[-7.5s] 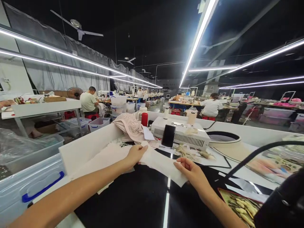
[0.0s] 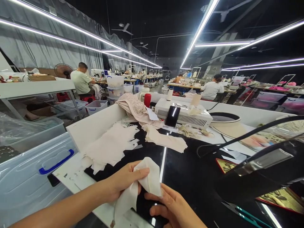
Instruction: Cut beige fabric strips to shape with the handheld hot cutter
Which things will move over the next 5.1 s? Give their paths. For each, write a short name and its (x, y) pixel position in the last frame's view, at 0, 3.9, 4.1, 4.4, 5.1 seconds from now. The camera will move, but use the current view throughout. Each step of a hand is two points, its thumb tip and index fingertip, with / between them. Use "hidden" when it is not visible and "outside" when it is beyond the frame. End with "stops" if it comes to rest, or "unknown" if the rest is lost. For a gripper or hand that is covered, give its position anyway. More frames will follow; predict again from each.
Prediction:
beige fabric piece: (140, 182) (148, 179) (149, 180) (152, 186) (142, 191)
black handheld hot cutter: (264, 171) (264, 171) (264, 171) (284, 179) (210, 141)
left hand: (153, 169)/(147, 175) (159, 188)/(160, 187) (158, 189)/(161, 189) (163, 203)/(166, 203) (171, 197)/(171, 203)

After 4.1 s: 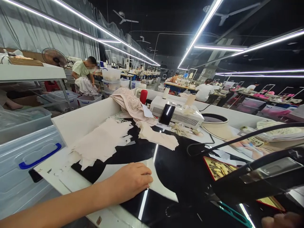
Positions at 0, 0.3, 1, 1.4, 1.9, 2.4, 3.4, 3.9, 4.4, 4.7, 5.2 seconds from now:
beige fabric piece: (140, 176) (142, 182) (133, 186) (129, 184) (129, 183) (128, 182) (128, 182) (128, 182) (127, 181) (126, 180) (131, 178)
black handheld hot cutter: (259, 179) (265, 178) (209, 144) (205, 146) (205, 149) (205, 148) (205, 149) (204, 149) (201, 150) (215, 150) (244, 178)
left hand: (148, 185)/(151, 185) (152, 198)/(155, 197) (160, 192)/(160, 198) (162, 190)/(162, 195) (161, 188)/(163, 191) (156, 190)/(161, 195) (158, 188)/(162, 191) (157, 192)/(163, 191) (161, 191)/(164, 189) (157, 187)/(160, 187) (153, 172)/(159, 175)

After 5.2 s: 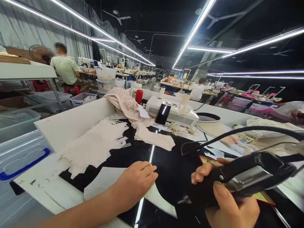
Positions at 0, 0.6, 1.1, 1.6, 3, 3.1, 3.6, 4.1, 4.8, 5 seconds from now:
black handheld hot cutter: (242, 179) (241, 184) (240, 183) (242, 183) (239, 182) (247, 183) (250, 191) (253, 192) (222, 171) (222, 171)
left hand: (149, 175)/(156, 177) (171, 216)/(173, 216) (169, 204)/(169, 214) (167, 203)/(163, 216) (167, 205)/(164, 214) (165, 206)/(164, 214) (167, 207)/(166, 213) (154, 196)/(156, 205) (157, 196)/(154, 207) (155, 195)/(155, 207)
right hand: (212, 173)/(217, 161) (212, 181)/(217, 166) (212, 183)/(218, 167) (213, 184)/(217, 166) (212, 181)/(216, 169) (217, 184)/(220, 167) (215, 190)/(220, 174) (220, 195)/(220, 173) (198, 173)/(204, 158) (194, 170)/(202, 158)

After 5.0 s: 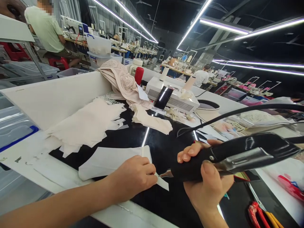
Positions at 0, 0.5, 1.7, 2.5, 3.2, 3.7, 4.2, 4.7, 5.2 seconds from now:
beige fabric piece: (120, 162) (119, 162) (120, 161) (120, 162) (131, 175) (141, 185) (136, 182) (132, 183) (131, 182)
black handheld hot cutter: (233, 157) (245, 163) (247, 164) (256, 174) (242, 158) (230, 146) (223, 146) (215, 145) (209, 146)
right hand: (200, 155)/(208, 143) (216, 161)/(223, 147) (215, 161)/(221, 148) (222, 173)/(225, 154) (214, 154)/(221, 144) (208, 143)/(213, 135) (201, 144)/(205, 139) (192, 144)/(198, 137) (184, 145)/(191, 141)

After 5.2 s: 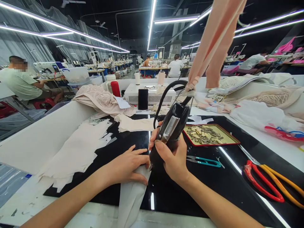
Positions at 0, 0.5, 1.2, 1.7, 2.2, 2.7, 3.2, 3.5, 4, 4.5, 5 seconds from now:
beige fabric piece: (133, 192) (132, 192) (132, 192) (132, 193) (131, 195) (131, 195) (137, 199) (135, 178) (137, 181) (134, 185) (134, 186)
black handheld hot cutter: (171, 132) (166, 134) (174, 130) (174, 131) (173, 135) (172, 139) (178, 134) (180, 135) (189, 150) (187, 155) (168, 125)
left hand: (147, 185)/(148, 171) (146, 185)/(148, 173) (144, 183)/(143, 176) (147, 183)/(143, 177) (148, 188)/(143, 176) (145, 186)/(146, 175) (139, 185)/(137, 187) (133, 181)/(142, 184) (143, 163)/(149, 166) (140, 166)/(143, 170) (139, 167)/(145, 168)
right hand: (152, 139)/(158, 133) (148, 142)/(155, 132) (158, 137)/(162, 131) (157, 138)/(161, 131) (156, 144)/(161, 130) (153, 149)/(157, 137) (160, 141)/(166, 127) (161, 145)/(166, 129) (168, 158)/(172, 140) (178, 164)/(177, 142) (153, 131)/(161, 121)

